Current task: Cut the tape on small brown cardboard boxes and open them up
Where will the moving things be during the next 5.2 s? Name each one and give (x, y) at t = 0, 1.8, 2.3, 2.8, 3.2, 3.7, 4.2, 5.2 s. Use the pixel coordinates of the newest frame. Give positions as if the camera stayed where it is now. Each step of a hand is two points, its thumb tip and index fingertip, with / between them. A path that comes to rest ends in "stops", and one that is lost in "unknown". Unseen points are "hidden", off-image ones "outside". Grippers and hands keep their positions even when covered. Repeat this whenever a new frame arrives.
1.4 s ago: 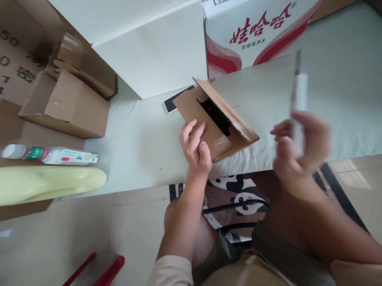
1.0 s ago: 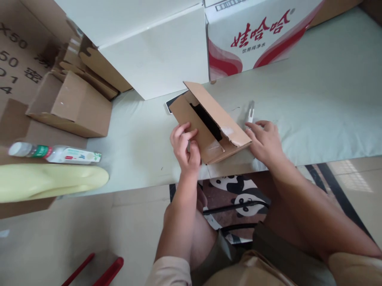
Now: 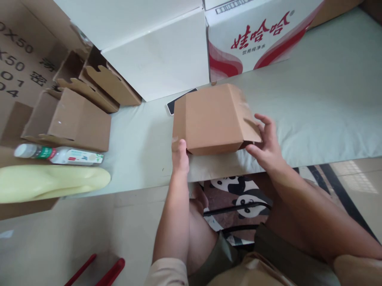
small brown cardboard box: (212, 119) hidden hidden (234, 124) (235, 138) outside hidden hidden

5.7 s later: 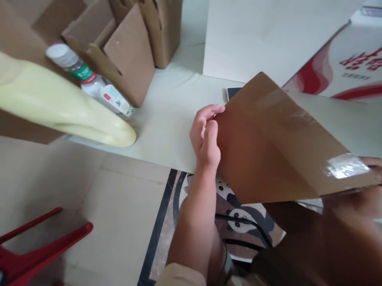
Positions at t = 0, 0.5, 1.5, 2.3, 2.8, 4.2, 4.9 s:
white utility knife: (303, 140) (303, 140) (303, 140) (303, 140) (303, 140) (303, 140) (290, 150)
small brown cardboard box: (284, 147) (297, 150) (285, 146) (273, 134) (291, 144) (291, 140) (293, 137)
left hand: (209, 115)/(214, 104) (270, 98)/(252, 110) (267, 117)/(265, 105) (238, 114)/(231, 102) (250, 124)/(238, 107) (297, 148)/(313, 142) (293, 150)/(309, 142)

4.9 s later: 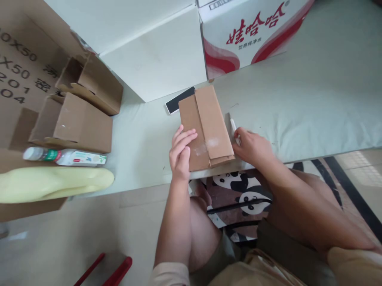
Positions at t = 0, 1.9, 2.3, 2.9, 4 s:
white utility knife: (234, 130) (270, 175) (271, 172) (379, 186) (254, 124)
small brown cardboard box: (205, 129) hidden (224, 118) (225, 122) (199, 131)
right hand: (237, 143)/(234, 138) (240, 172)/(248, 177) (243, 169)/(253, 176) outside/(293, 175) (247, 140)/(246, 120)

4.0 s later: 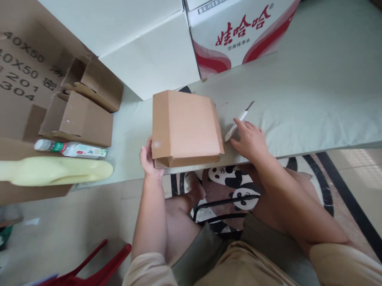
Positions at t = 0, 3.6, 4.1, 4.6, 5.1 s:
white utility knife: (238, 122) (229, 126) stops
small brown cardboard box: (186, 129) (181, 139) (187, 126) (276, 114) (262, 88)
left hand: (139, 145)/(155, 136) (139, 136)/(156, 134) (155, 133)/(161, 131) (175, 134)/(177, 129) (178, 132)/(178, 127)
right hand: (231, 138)/(233, 119) (223, 129)/(226, 125) (221, 135)/(225, 140) (312, 140)/(323, 148) unknown

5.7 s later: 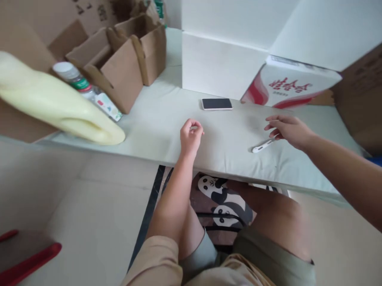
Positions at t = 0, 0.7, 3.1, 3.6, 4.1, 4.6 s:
small brown cardboard box: (110, 71) (110, 67) (211, 148) (194, 141) (211, 112) (236, 121)
left hand: (201, 129)/(199, 128) (175, 122)/(172, 122) (210, 116)/(212, 112) (188, 111)/(189, 107) unknown
right hand: (268, 124)/(265, 122) (119, 86)/(114, 75) (258, 154)/(248, 147) (247, 149)/(245, 139) (255, 149)/(251, 144) (254, 156)/(264, 139)

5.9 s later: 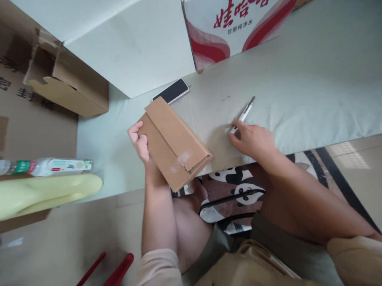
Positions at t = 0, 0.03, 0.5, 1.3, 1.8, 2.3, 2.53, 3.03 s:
white utility knife: (242, 116) (243, 116) (239, 98) (210, 167) (224, 169) (262, 121) (243, 115) (235, 116)
small brown cardboard box: (174, 145) (174, 145) (185, 135) (185, 135) (189, 134) (187, 134) (183, 141) (174, 134)
left hand: (143, 134)/(143, 126) (143, 134)/(143, 126) (150, 135)/(149, 126) (152, 135)/(148, 127) (154, 134)/(150, 127) (152, 138)/(149, 129) (148, 146)/(145, 134) unknown
right hand: (230, 133)/(234, 128) (229, 133)/(233, 129) (254, 122)/(243, 117) (229, 215)/(230, 220) (246, 219)/(245, 234) (239, 162)/(234, 170) (226, 134)/(222, 136) (217, 140)/(216, 146)

